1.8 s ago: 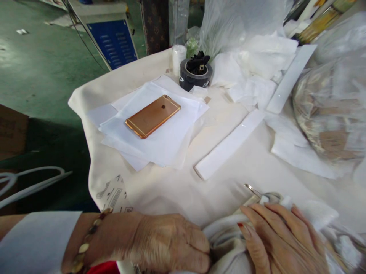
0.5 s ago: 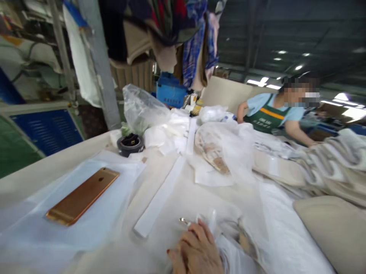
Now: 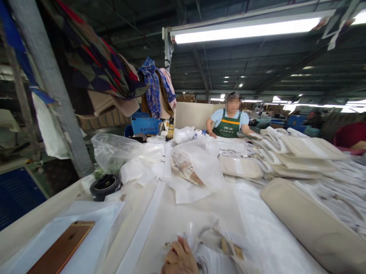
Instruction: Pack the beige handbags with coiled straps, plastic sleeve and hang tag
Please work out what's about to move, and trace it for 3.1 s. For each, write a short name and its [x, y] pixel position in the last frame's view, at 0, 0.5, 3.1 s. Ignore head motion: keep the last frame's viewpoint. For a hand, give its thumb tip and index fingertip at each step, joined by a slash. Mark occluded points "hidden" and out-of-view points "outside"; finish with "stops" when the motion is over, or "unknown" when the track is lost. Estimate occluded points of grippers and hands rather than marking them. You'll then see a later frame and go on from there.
folded beige handbag with wrapped straps: [212, 255] outside [237, 157]
right hand: outside/[158, 271] outside [275, 157]/[276, 155]

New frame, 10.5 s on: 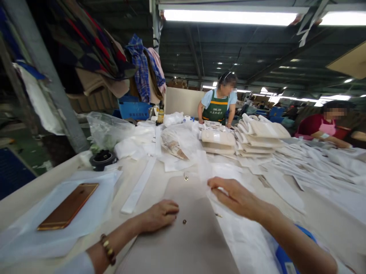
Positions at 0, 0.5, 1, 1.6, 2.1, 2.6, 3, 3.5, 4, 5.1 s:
beige handbag with metal clasp: [183, 236] [186, 241] [186, 241] [186, 241] [186, 241] [186, 241] [186, 241] [186, 241] [186, 241] [188, 251]
white translucent protective sheet: [207, 179] [182, 214] [180, 224] [180, 227] [180, 228] [182, 226] [183, 226] [184, 224] [183, 227] [181, 227]
left hand: [179, 221]/[183, 216] [168, 187]/[169, 199] [153, 212]/[163, 191] [165, 210]/[173, 211] [178, 213]/[177, 211] [182, 222]/[179, 211] [179, 230]/[176, 209] [177, 227]/[172, 210] [175, 229]/[177, 202] [177, 266]/[197, 248]
right hand: [213, 192]/[210, 196] [190, 253]/[186, 262] unknown

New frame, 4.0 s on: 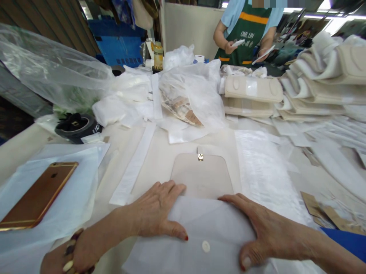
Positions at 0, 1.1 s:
beige handbag with metal clasp: [201, 217] [202, 236]
white translucent protective sheet: [197, 236] [197, 257]
left hand: [186, 240]/[186, 190] outside
right hand: [236, 268]/[217, 200] [202, 209]/[209, 215]

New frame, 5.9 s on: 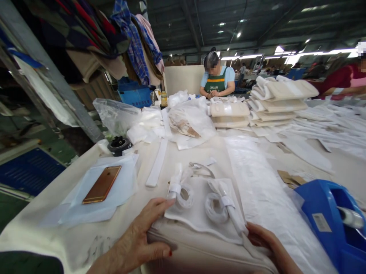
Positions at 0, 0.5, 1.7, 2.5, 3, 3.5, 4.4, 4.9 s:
beige handbag with metal clasp: [203, 236] [199, 235] [190, 232] [206, 243] [205, 236] [201, 235] [205, 242] [199, 239]
left hand: [173, 245]/[171, 200] [175, 216]/[171, 200] [162, 211]/[167, 194] [166, 204]/[166, 203] [162, 205]/[159, 204] [157, 206]/[157, 214] [173, 219]/[161, 226] [174, 210]/[168, 212]

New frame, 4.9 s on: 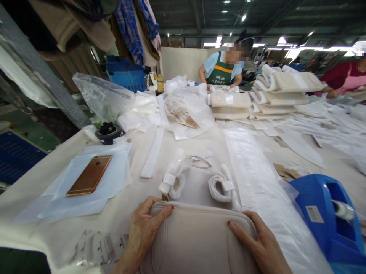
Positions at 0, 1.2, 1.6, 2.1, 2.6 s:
beige handbag with metal clasp: [197, 232] [196, 227] [204, 215] [193, 187] [202, 204]
left hand: [171, 204]/[164, 205] [180, 176]/[172, 167] [213, 168]/[208, 167] [201, 169]/[206, 163] [212, 161]/[207, 168]
right hand: [231, 220]/[233, 218] [206, 227]/[199, 210] [205, 229]/[201, 211] outside [309, 228]/[299, 208]

